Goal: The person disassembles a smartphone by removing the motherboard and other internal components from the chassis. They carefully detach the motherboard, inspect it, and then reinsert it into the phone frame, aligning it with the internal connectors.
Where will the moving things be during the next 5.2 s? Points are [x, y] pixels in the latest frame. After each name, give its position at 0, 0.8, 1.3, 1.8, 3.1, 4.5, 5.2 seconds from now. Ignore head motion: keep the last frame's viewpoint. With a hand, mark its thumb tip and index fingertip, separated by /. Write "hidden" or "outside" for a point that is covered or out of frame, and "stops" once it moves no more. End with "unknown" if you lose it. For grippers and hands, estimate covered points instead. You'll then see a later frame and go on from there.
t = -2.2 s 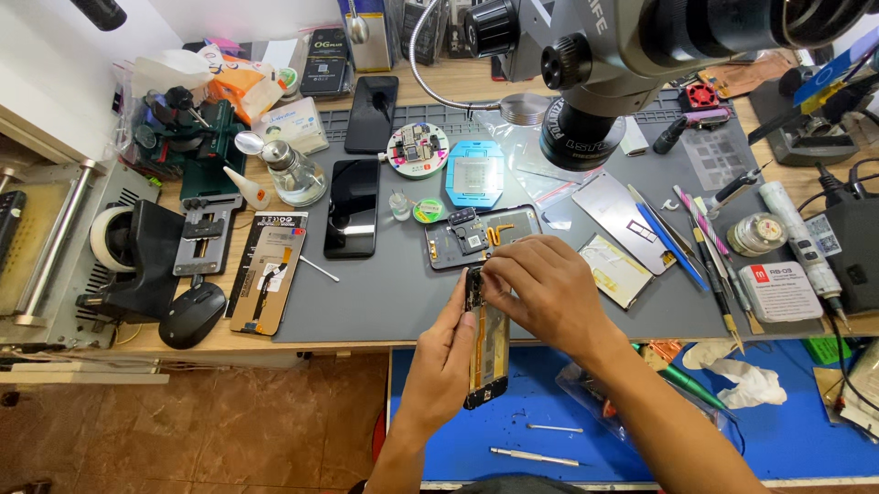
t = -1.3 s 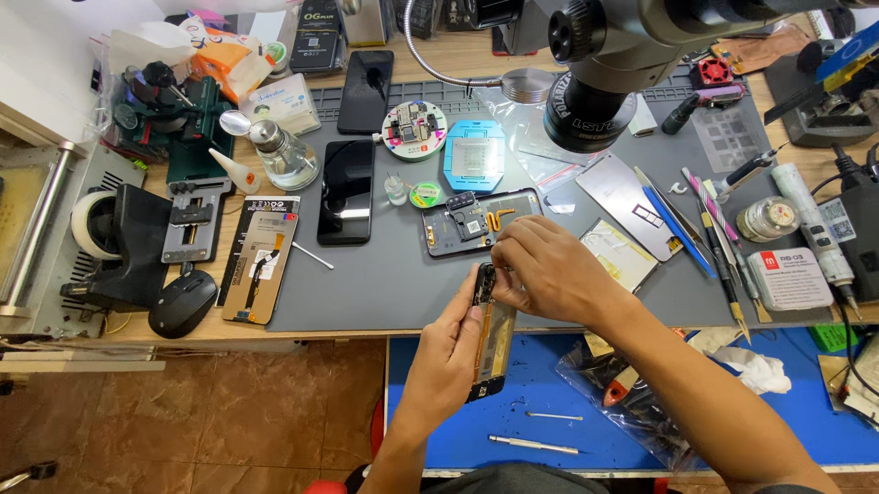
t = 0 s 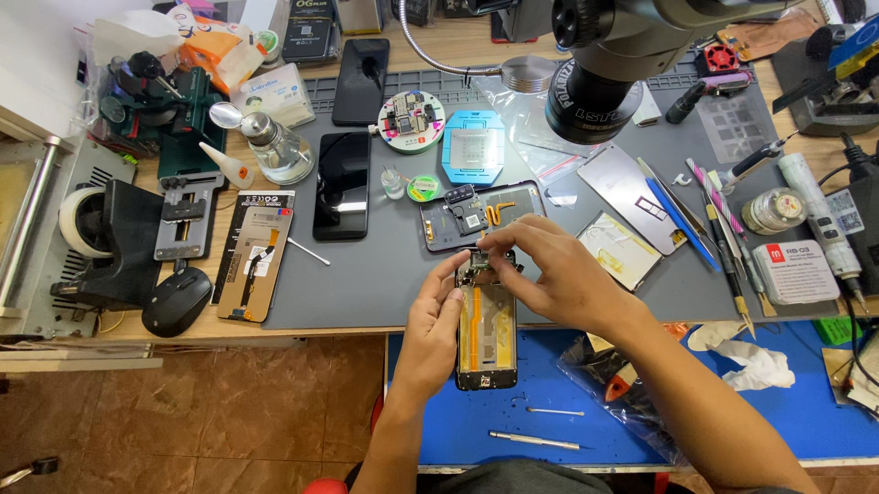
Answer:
open smartphone chassis with orange flex cable: [486, 322] [483, 304] [487, 306] [485, 301] [480, 296] [470, 278] [451, 290]
green phone motherboard with copper shield: [481, 268] [480, 247] [481, 250] [479, 246] [473, 245] [512, 239] [506, 242]
left hand: [458, 293]/[469, 249] [452, 280]/[462, 250] [468, 277]/[468, 252] [465, 278]/[460, 250] [460, 273]/[452, 248] [441, 251]/[445, 243] [417, 266]/[418, 272]
right hand: [496, 263]/[481, 248] [516, 252]/[508, 309] [503, 244]/[497, 294] [509, 254]/[501, 303] [511, 245]/[517, 231] [540, 245]/[538, 241] [535, 247]/[533, 243]

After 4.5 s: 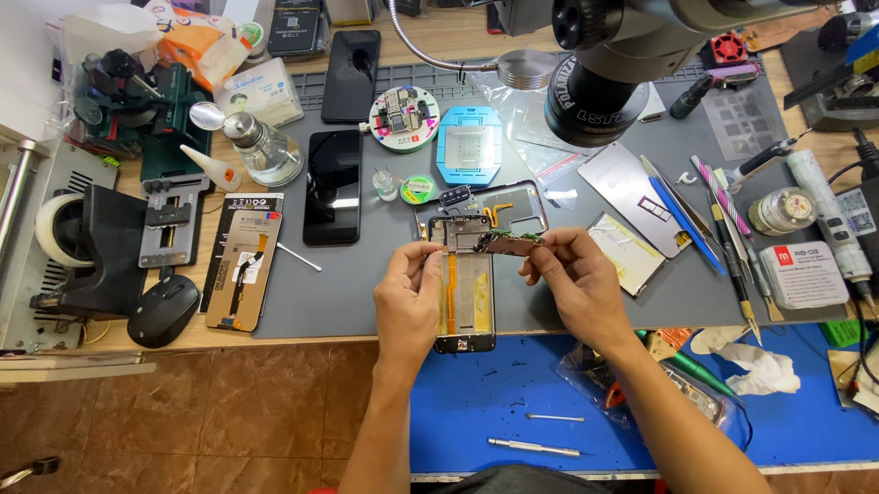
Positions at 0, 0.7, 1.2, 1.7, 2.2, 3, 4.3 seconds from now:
open smartphone chassis with orange flex cable: [466, 285] [445, 297] [438, 289] stops
green phone motherboard with copper shield: [508, 244] [503, 247] [500, 247] [500, 250] [499, 250] [463, 285] [457, 314]
left hand: [435, 259]/[439, 249] [410, 273]/[411, 279] [396, 273]/[406, 270] [405, 274]/[406, 275] [402, 282]/[401, 283] [406, 272]/[407, 274] [412, 305]/[412, 292]
right hand: [538, 251]/[536, 246] [532, 253]/[530, 248] [531, 256]/[528, 249] [528, 257]/[527, 251] [527, 258]/[525, 252] [489, 288]/[488, 287] [492, 322]/[480, 318]

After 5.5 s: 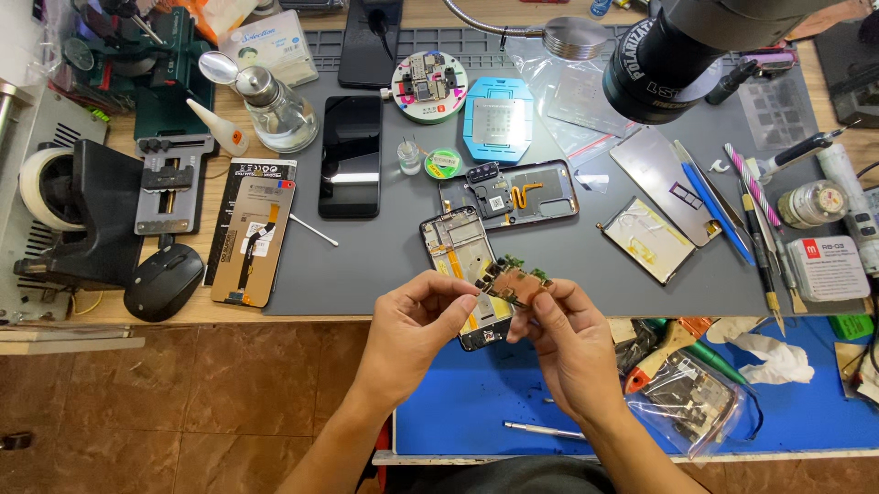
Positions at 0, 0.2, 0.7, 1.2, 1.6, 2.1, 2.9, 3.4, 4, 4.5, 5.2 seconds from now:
green phone motherboard with copper shield: [514, 284] [521, 301] [528, 318] [522, 319] [534, 317] [526, 313] [512, 302] stops
left hand: [472, 299]/[477, 297] [475, 305]/[473, 303] [495, 331]/[500, 310] [492, 347]/[498, 323] [495, 328]/[502, 310] [494, 325]/[490, 316] [487, 318]/[482, 316] [487, 318]/[482, 314] [482, 312]/[487, 322] [487, 311]/[492, 314] [485, 309]/[488, 310]
right hand: [541, 300]/[537, 300] [545, 310]/[542, 304] [553, 312]/[557, 302] [552, 311]/[516, 328] [545, 306]/[549, 326] [533, 300]/[550, 326] [517, 287]/[530, 311] stops

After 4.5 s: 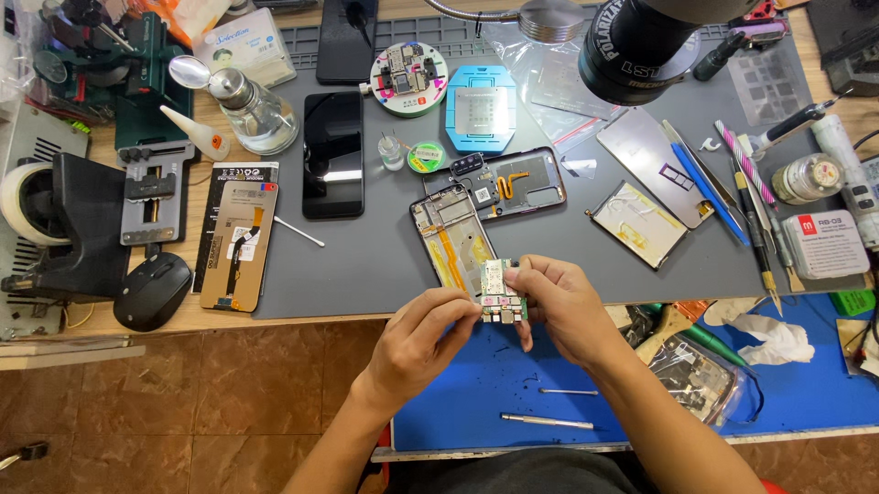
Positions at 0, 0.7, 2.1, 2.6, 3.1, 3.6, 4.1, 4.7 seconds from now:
left hand: [471, 307]/[476, 309] [469, 305]/[472, 305] [472, 309]/[476, 312] [475, 312]/[477, 317] [478, 315]/[480, 315] [478, 317]/[484, 314] [479, 317]/[484, 316] [485, 322]/[483, 321]

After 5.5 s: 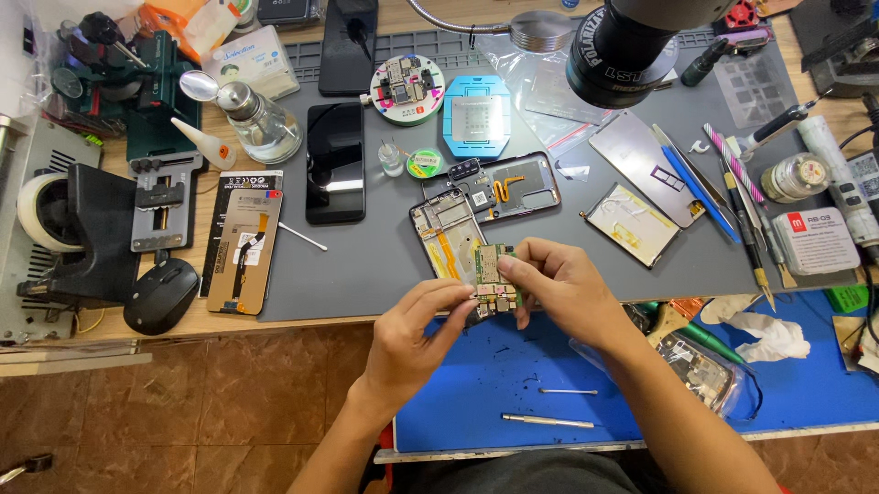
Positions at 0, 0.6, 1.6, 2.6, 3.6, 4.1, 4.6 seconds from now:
green phone motherboard with copper shield: [494, 280] [475, 275] [461, 282] [457, 290] [453, 470] hidden hidden
left hand: [469, 302]/[471, 290] [454, 298]/[456, 289] [447, 299]/[448, 298] [438, 311]/[432, 314] [430, 294]/[439, 293] [429, 290]/[437, 292] [348, 297]/[352, 275]
right hand: [503, 262]/[507, 284] [481, 267]/[494, 285] [465, 274]/[482, 286] [481, 271]/[469, 286] [496, 288]/[487, 279] [433, 485]/[396, 461] [436, 481]/[402, 463]

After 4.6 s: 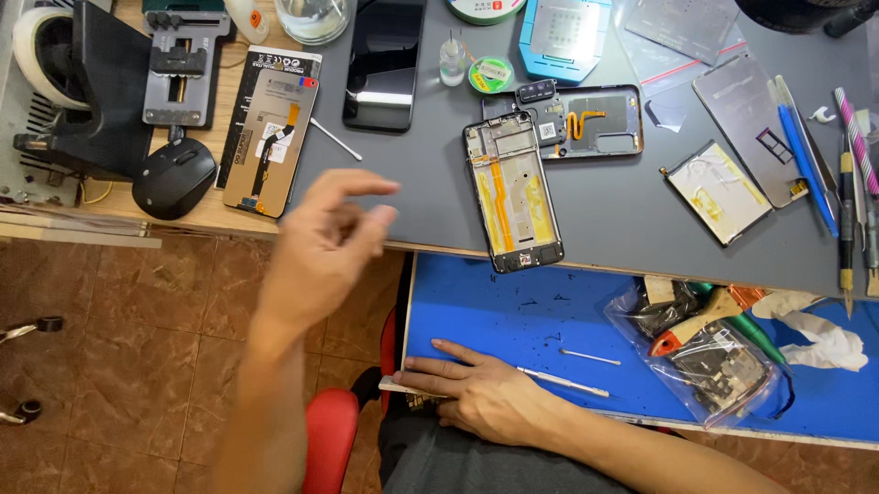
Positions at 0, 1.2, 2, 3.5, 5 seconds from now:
green phone motherboard with copper shield: hidden hidden hidden [520, 156] [548, 131]
left hand: [388, 216]/[395, 192] [422, 416]/[371, 336] [434, 421]/[399, 357] [488, 139]/[494, 151] [457, 150]/[450, 122]
right hand: [439, 417]/[407, 394] [453, 430]/[441, 416] [459, 429]/[437, 412] [604, 164]/[601, 132] [548, 141]/[551, 151]

